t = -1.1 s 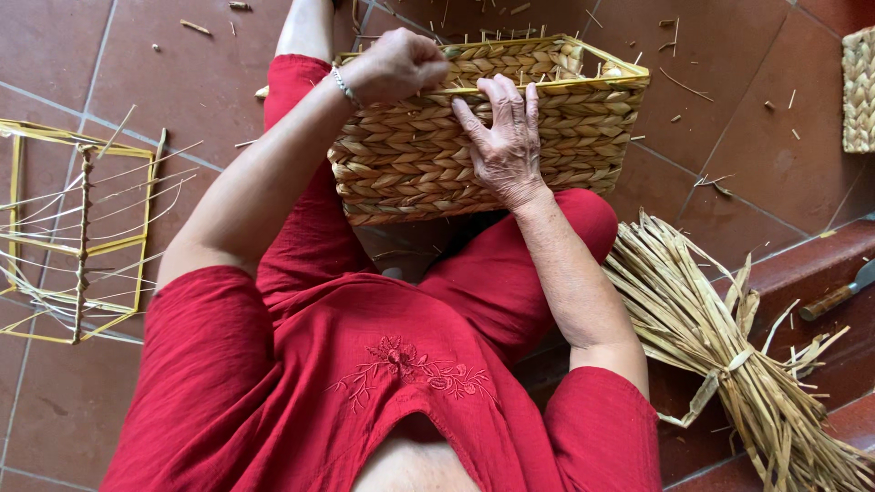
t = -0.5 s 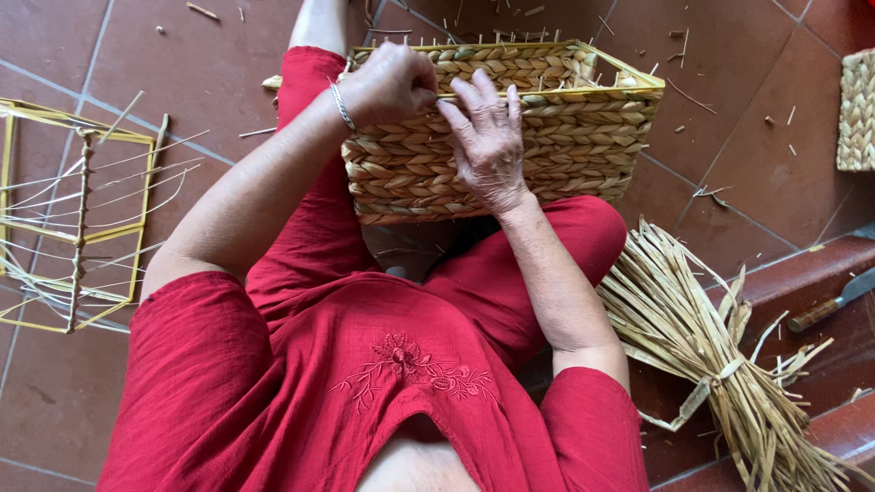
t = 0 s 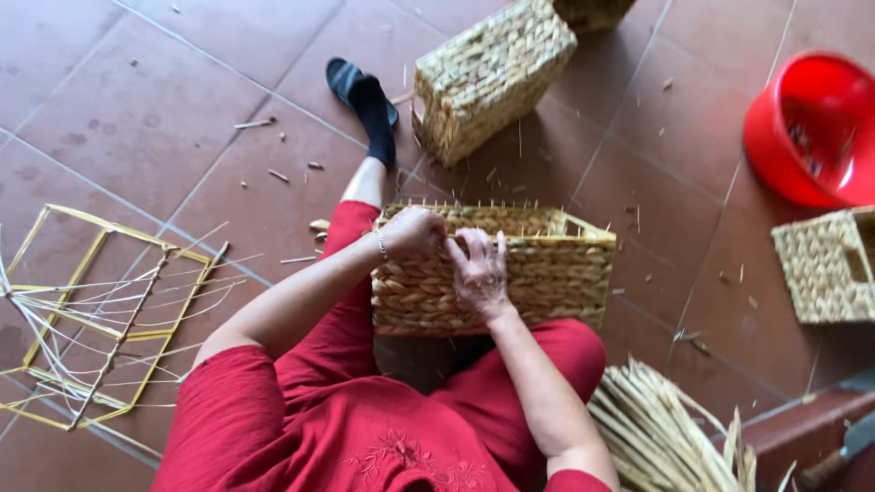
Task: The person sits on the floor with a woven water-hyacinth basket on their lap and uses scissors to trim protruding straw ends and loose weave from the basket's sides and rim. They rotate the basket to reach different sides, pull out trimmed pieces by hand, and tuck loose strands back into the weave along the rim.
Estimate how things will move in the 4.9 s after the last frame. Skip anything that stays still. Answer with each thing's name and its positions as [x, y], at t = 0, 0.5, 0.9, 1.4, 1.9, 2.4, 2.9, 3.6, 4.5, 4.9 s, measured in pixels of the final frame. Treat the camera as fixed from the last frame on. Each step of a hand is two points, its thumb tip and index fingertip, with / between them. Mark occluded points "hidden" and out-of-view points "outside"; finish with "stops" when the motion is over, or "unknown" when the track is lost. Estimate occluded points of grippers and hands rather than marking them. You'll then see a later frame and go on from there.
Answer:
thin straw weaving strand: hidden hidden hidden hidden hidden hidden [438, 252] [448, 255] [401, 237] [413, 245]
left hand: [440, 240]/[441, 234] [427, 223]/[428, 218] [448, 231]/[443, 229] [455, 245]/[451, 241] [457, 241]/[452, 237] [445, 222]/[443, 219] [421, 248]/[425, 244] [429, 257]/[429, 255] [388, 239]/[390, 233] [405, 252]/[406, 247]
right hand: [460, 263]/[449, 238] [462, 253]/[450, 231] [463, 254]/[454, 232] [457, 247]/[459, 226] [463, 267]/[451, 245] [461, 271]/[443, 247] [462, 279]/[445, 256] [461, 288]/[445, 264] [462, 281]/[448, 258] [428, 278]/[417, 252]

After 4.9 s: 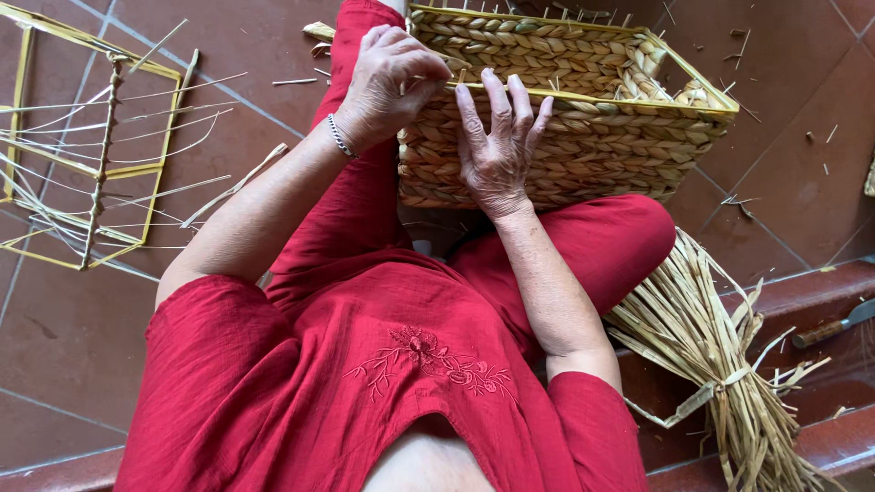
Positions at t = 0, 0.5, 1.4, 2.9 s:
woven basket with yellow wire rim: [558, 112] [560, 121] [541, 127] [463, 161]
thin straw weaving strand: [451, 75] [471, 88] hidden [215, 112]
left hand: [439, 86]/[441, 78] [445, 101]/[445, 82] [383, 10]/[392, 7] [628, 152]/[682, 127]
right hand: [467, 125]/[458, 89] [466, 136]/[459, 110] [644, 162]/[702, 161] [574, 201]/[543, 174]

